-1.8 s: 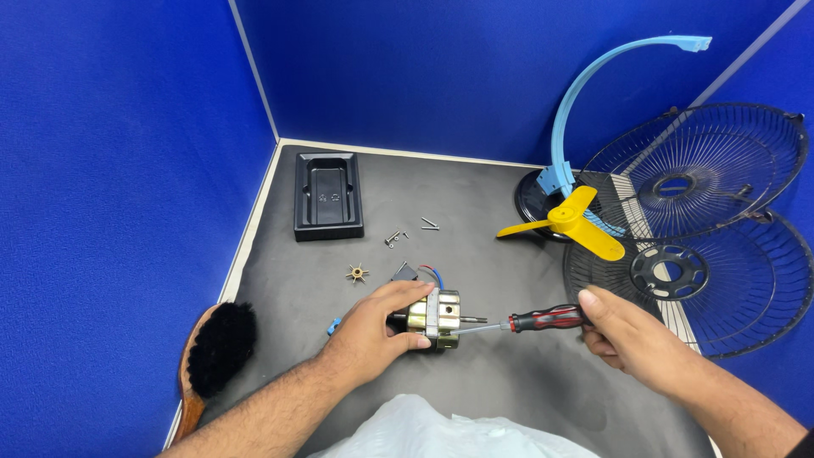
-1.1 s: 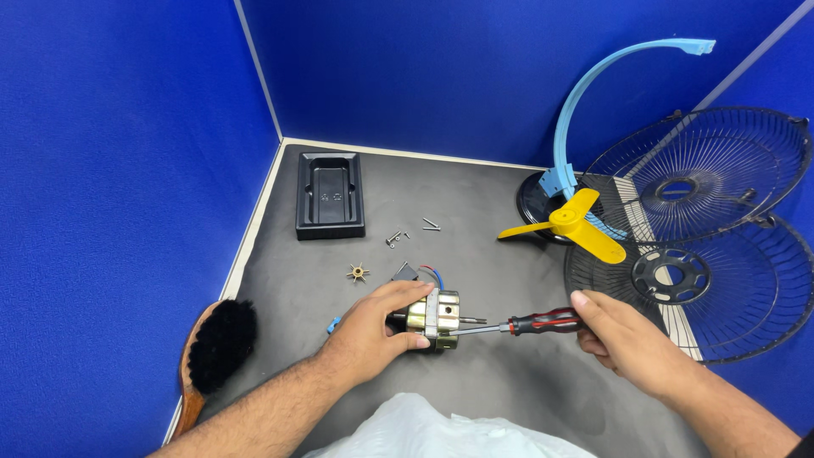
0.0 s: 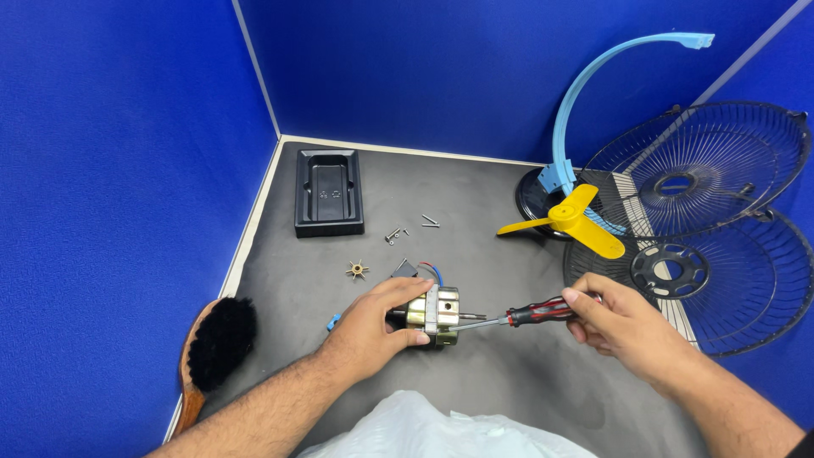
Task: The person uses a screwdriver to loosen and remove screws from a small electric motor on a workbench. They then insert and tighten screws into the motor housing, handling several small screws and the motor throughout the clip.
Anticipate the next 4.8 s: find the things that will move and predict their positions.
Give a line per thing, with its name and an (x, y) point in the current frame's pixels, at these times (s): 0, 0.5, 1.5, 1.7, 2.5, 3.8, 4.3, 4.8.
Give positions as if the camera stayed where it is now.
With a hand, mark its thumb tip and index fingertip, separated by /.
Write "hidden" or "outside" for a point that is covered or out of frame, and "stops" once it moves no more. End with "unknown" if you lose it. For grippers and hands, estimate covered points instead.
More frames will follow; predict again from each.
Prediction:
red and black screwdriver: (525, 314) (525, 323) (497, 327) (498, 323) (499, 319) (495, 317) stops
small metal electric motor: (431, 314) (429, 314) (404, 308) stops
left hand: (425, 343)/(434, 281) (424, 341)/(433, 279) (395, 335)/(409, 275) (396, 335)/(408, 275) (398, 333)/(408, 271) (393, 323)/(403, 272) stops
right hand: (567, 292)/(568, 316) (539, 333)/(542, 322) (506, 346)/(517, 321) (510, 334)/(523, 331) (506, 331)/(517, 320) (506, 322)/(510, 323) (503, 338)/(517, 327) (497, 337)/(506, 313)

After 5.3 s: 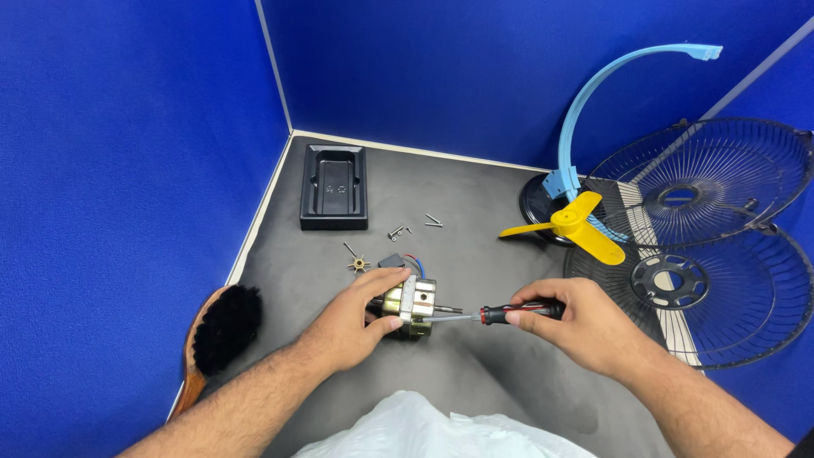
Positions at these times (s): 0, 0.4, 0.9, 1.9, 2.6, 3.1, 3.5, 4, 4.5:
red and black screwdriver: (497, 314) (499, 320) (498, 336) (498, 320) (497, 323) (499, 329) (499, 335) (500, 335) (521, 318)
left hand: (396, 323)/(412, 271) (400, 322)/(413, 273) (401, 320)/(413, 272) (399, 326)/(413, 271) (400, 326)/(414, 274) (400, 341)/(416, 276) (402, 339)/(416, 277) (407, 338)/(418, 274) (345, 315)/(345, 273)
right hand: (505, 319)/(514, 316) (509, 336)/(517, 323) (502, 322)/(516, 352) (500, 325)/(496, 322) (501, 339)/(486, 323) (501, 345)/(465, 317) (497, 351)/(466, 324) (499, 354)/(476, 321) (512, 333)/(525, 325)

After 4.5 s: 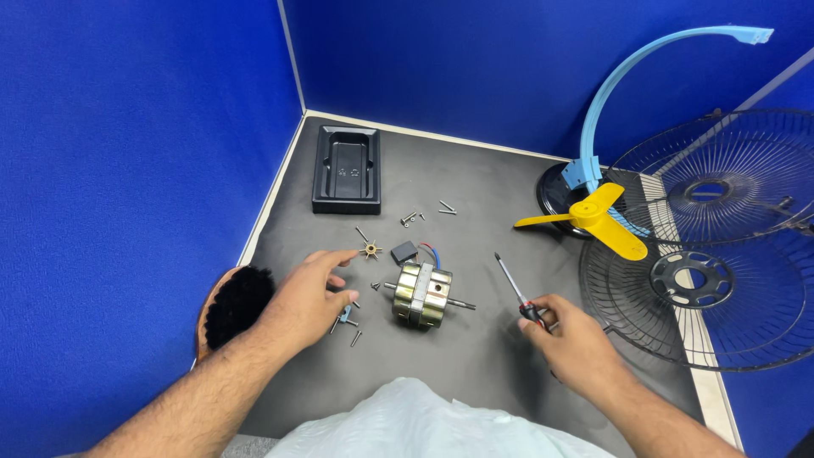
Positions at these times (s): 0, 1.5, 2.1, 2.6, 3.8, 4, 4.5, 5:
red and black screwdriver: (529, 309) (496, 334) stops
small metal electric motor: (421, 295) (421, 295) (421, 295) (421, 295) (423, 302) (422, 301) (436, 277) (433, 292)
long silver screw: (446, 212) (446, 212) (446, 212) (457, 211) (482, 299) (497, 301) (499, 304) (476, 324)
left hand: (352, 298)/(354, 257) (341, 311)/(340, 297) (405, 234)/(419, 218) (452, 220)/(450, 211) (426, 345)/(443, 276) (430, 341)/(445, 276) (465, 271)/(454, 276) (452, 275)/(425, 276)
right hand: (520, 324)/(533, 316) (507, 332)/(518, 315) (517, 343)/(523, 328) (524, 349)/(528, 336) (493, 296)/(485, 304) (510, 300)/(500, 307) (503, 301)/(488, 307) (484, 313)/(468, 322)

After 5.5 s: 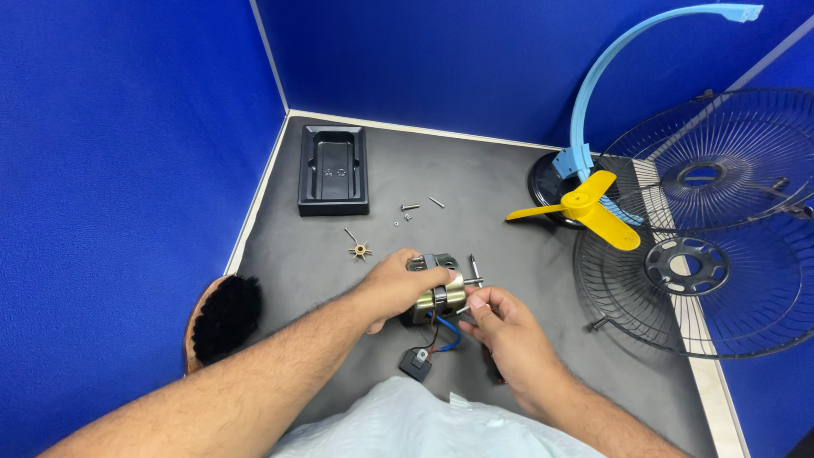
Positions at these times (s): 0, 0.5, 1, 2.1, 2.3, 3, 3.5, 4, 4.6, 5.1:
small metal electric motor: (432, 288) (436, 290) (423, 290) (424, 281) (421, 279) (419, 274) (432, 274) (433, 273) (430, 276) (432, 284)
long silver screw: (464, 309) (465, 310) (461, 311) (447, 289) (446, 288) (432, 278) (439, 274) (434, 276) hidden hidden
left hand: (451, 276)/(426, 272) (461, 289)/(424, 267) (440, 270)/(410, 248) (444, 300)/(414, 242) (438, 302)/(412, 241) (446, 291)/(408, 240) (427, 276)/(416, 268) (423, 275)/(420, 272) (419, 277)/(413, 276) (419, 291)/(413, 289)
right hand: (478, 300)/(461, 304) (478, 299)/(464, 313) (474, 299)/(459, 307) (460, 291)/(453, 286) (461, 291)/(458, 285) (444, 280)/(440, 272) (452, 277)/(459, 276) (444, 284)/(444, 279) (432, 303)/(427, 272) (440, 309)/(437, 294)

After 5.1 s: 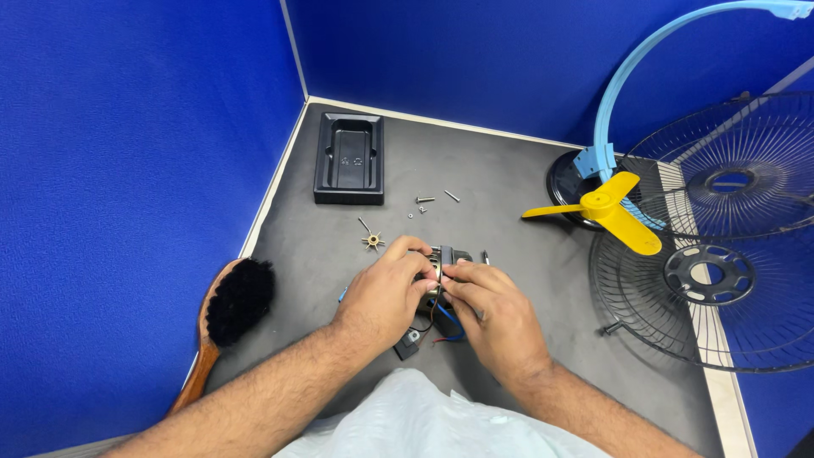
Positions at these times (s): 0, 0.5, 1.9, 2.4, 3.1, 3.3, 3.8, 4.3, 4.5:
small silver nut: (410, 215) hidden (408, 296) (414, 297) (405, 296) (411, 300) (417, 292) stops
left hand: (432, 281)/(426, 278) (407, 213)/(409, 207) (404, 298)/(407, 291) (407, 300)/(405, 299) (400, 297)/(402, 296) (409, 298)/(408, 298) (417, 289)/(412, 296) stops
right hand: (452, 300)/(449, 285) (445, 317)/(438, 301) (450, 309)/(457, 296) (449, 308)/(453, 303) (449, 306)/(453, 303) (445, 305)/(451, 304) stops

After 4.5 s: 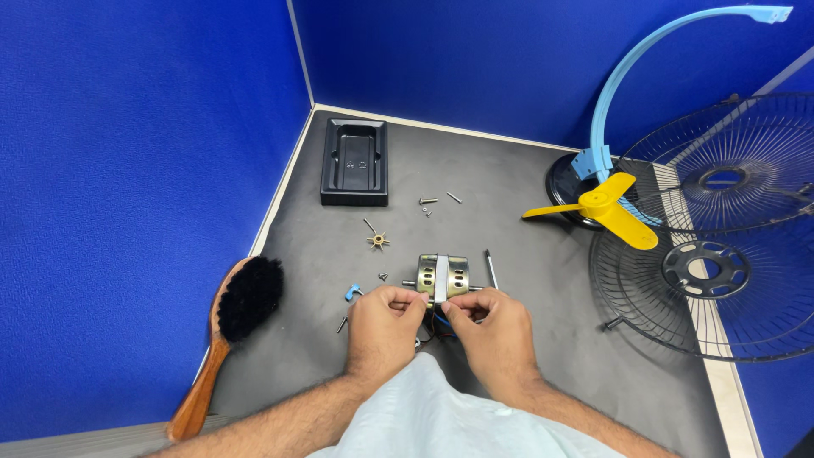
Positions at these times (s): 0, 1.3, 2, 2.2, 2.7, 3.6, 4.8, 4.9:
left hand: (423, 297)/(419, 303) (429, 308)/(427, 297) (426, 305)/(423, 304) (425, 305)/(424, 303) (426, 307)/(425, 298) (431, 312)/(430, 301) (449, 311)/(430, 305) (449, 311)/(430, 306)
right hand: (447, 307)/(454, 309) (456, 304)/(457, 305) (455, 308)/(457, 307) (454, 307)/(457, 307) (454, 306)/(456, 307) (457, 308)/(459, 309) (468, 313)/(467, 307) (467, 312)/(467, 307)

